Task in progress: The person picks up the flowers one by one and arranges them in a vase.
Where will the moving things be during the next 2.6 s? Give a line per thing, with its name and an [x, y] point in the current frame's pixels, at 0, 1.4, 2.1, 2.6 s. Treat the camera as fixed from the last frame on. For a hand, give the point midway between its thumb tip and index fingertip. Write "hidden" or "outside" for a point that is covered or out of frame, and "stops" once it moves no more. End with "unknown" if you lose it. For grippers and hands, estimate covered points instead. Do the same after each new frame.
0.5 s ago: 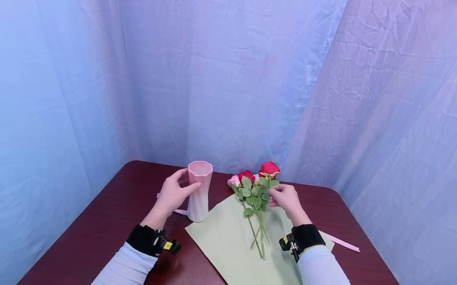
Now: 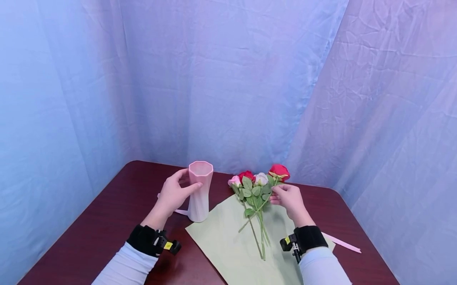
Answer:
red rose with green stem: [270, 196] [279, 173] [281, 162] [277, 156]
right hand: [273, 188] [282, 170] [283, 161] [279, 155]

